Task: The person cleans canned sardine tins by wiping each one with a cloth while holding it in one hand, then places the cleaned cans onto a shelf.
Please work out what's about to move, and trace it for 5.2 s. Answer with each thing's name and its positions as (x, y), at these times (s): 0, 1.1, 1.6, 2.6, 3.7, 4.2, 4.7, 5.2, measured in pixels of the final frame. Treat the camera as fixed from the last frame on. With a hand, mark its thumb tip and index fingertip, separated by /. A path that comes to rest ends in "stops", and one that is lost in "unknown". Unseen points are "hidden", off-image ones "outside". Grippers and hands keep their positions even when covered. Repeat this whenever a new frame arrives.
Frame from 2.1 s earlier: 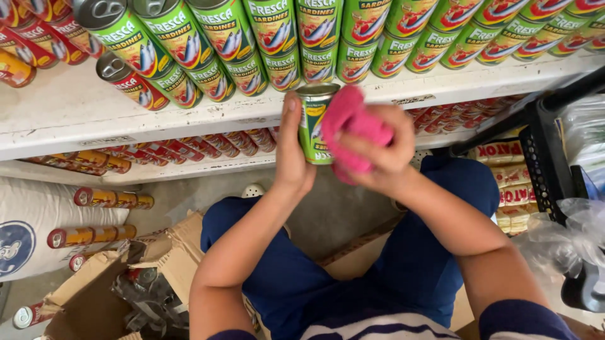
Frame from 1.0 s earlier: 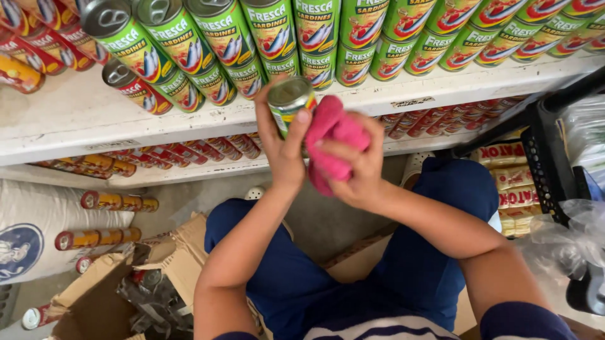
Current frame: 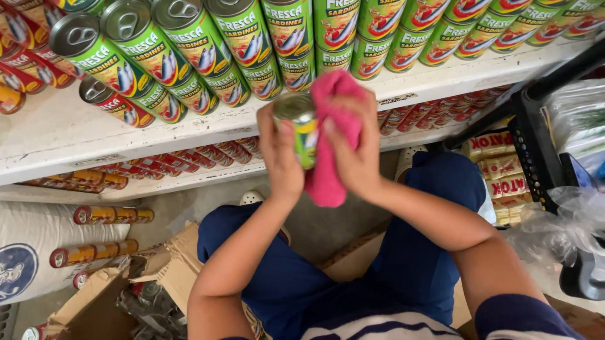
green Fresca sardine can: (298, 128) (287, 125) (292, 112) (297, 123) (274, 116) (284, 125) (286, 122) (284, 119)
pink cloth: (332, 137) (324, 134) (309, 150) (364, 125) (335, 155) (340, 139) (342, 142) (339, 152)
left hand: (282, 122)/(286, 102) (265, 108)/(281, 96) (262, 109)/(286, 90) (320, 146)/(298, 96) (285, 129)/(294, 101) (297, 133)/(310, 115) (303, 137)/(310, 108) (294, 128)/(303, 105)
right hand: (328, 124)/(331, 102) (310, 127)/(314, 105) (299, 171)/(293, 159) (350, 121)/(354, 99) (321, 157)/(312, 133) (332, 134)/(324, 98) (331, 144)/(328, 124) (329, 154)/(322, 133)

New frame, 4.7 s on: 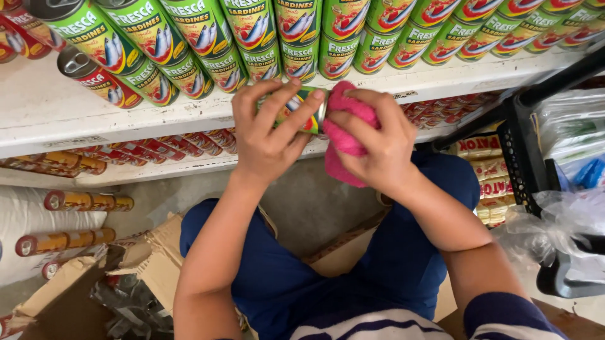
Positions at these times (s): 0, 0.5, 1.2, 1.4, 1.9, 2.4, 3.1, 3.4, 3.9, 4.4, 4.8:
green Fresca sardine can: (291, 108) (290, 104) (288, 100) (293, 105) (291, 100) (271, 93) (272, 96) (275, 96) (268, 95) (276, 92) (271, 96)
pink cloth: (348, 132) (345, 142) (342, 142) (346, 130) (340, 138) (338, 125) (327, 128) (330, 150) (346, 185) (352, 111) (321, 114)
left hand: (307, 125)/(319, 94) (298, 115)/(313, 90) (293, 118)/(309, 89) (301, 121)/(319, 93) (298, 117)/(298, 82) (233, 85)/(259, 65) (253, 88)/(239, 60) (261, 101)/(233, 89) (255, 92)/(235, 69) (240, 77)/(267, 62) (249, 84)/(266, 68)
right hand: (336, 134)/(336, 112) (333, 144)/(328, 122) (330, 142)/(323, 119) (332, 135)/(333, 113) (320, 142)/(325, 125) (321, 144)/(352, 104) (319, 133)/(314, 106) (324, 132)/(320, 98) (336, 149)/(304, 132) (355, 112)/(380, 68) (312, 138)/(297, 112)

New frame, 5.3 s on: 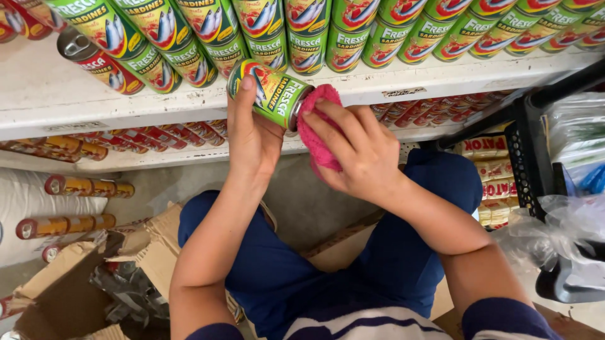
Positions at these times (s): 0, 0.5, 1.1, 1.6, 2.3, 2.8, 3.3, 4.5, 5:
green Fresca sardine can: (270, 93) (269, 97) (315, 90) (319, 92) outside outside outside hidden hidden
pink cloth: (320, 127) (335, 176) (346, 164) (367, 148) (398, 86) (397, 86) (391, 85) hidden hidden
left hand: (244, 81)/(251, 60) (250, 87)/(239, 63) (322, 123)/(284, 73) (331, 117)/(299, 67) outside outside outside (193, 259)/(200, 252) (177, 269)/(164, 262)
right hand: (318, 149)/(308, 111) (328, 160)/(309, 125) (330, 134)/(339, 95) (347, 127)/(355, 76) (379, 77)/outside (378, 75)/outside (373, 76)/outside unknown

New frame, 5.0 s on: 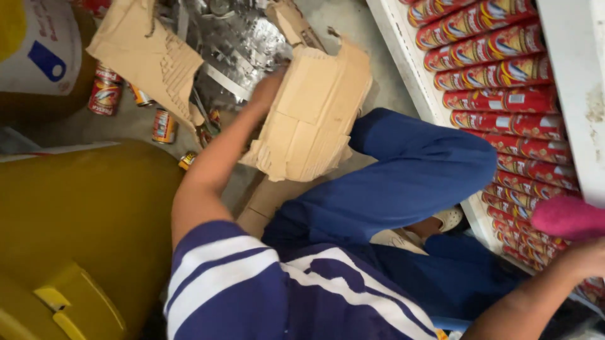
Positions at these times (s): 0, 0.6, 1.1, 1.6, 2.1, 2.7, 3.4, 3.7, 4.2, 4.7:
red Fresca sardine can: hidden (501, 65) outside outside outside outside outside outside outside outside
left hand: (289, 82)/(285, 62) (499, 49)/(544, 12) outside outside outside outside outside outside outside outside

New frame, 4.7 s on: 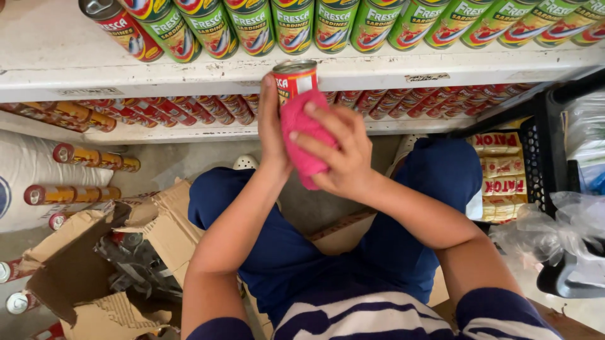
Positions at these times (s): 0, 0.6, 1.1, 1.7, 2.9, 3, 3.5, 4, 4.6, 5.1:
pink cloth: (306, 136) (304, 135) (333, 116) (334, 120) (348, 131) (349, 131) (369, 174) (371, 162) (366, 145) (363, 148)
red Fresca sardine can: (295, 88) (294, 86) (300, 105) (301, 108) (302, 115) (302, 113) (306, 118) (310, 116) (315, 119) (317, 117)
left hand: (264, 80)/(289, 65) (268, 77)/(300, 77) (270, 82)/(301, 71) (279, 83)/(301, 75) (322, 125)/(314, 87) (326, 123)/(311, 88) (331, 135)/(310, 95) (339, 132)/(321, 97) (344, 141)/(324, 96) (344, 134)/(326, 96)
right hand: (304, 158)/(294, 134) (303, 158)/(297, 132) (329, 100)/(337, 73) (328, 102)/(334, 74) (340, 141)/(332, 111) (340, 138)/(331, 107) (356, 153)/(340, 124) (358, 148)/(349, 121) (349, 131)/(349, 104) (352, 124)/(358, 99)

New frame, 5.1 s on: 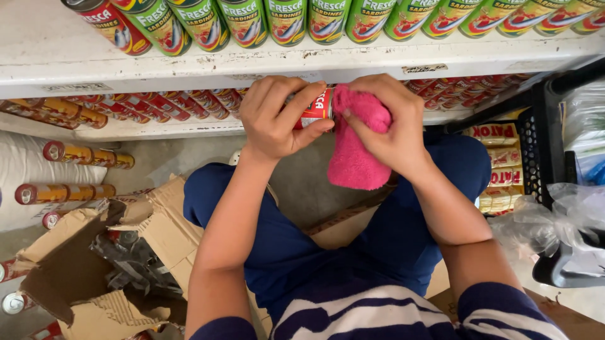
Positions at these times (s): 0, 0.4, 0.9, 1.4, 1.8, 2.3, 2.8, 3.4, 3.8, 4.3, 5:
pink cloth: (358, 138) (357, 130) (353, 122) (353, 129) (354, 119) (348, 135) (346, 127) (351, 119) (343, 107) (358, 128) (354, 118)
red Fresca sardine can: (310, 106) (316, 106) (307, 105) (314, 102) (311, 107) (305, 103) (306, 105) (285, 78) (297, 76) (302, 78) (302, 81)
left hand: (339, 123)/(319, 85) (344, 120)/(328, 88) (312, 96)/(312, 80) (321, 96)/(321, 82) (310, 90)/(314, 81) (304, 86)/(309, 78) (303, 86)/(310, 80) (241, 65)/(290, 55) (277, 72)/(306, 58) (301, 81)/(298, 59) (298, 79)/(299, 60)
right hand: (346, 113)/(352, 87) (351, 109)/(353, 85) (345, 136)/(331, 113) (351, 126)/(343, 100) (347, 128)/(336, 105) (341, 137)/(329, 115) (344, 130)/(334, 102) (351, 103)/(360, 82) (330, 110)/(324, 90) (344, 108)/(351, 85) (348, 104)/(355, 78)

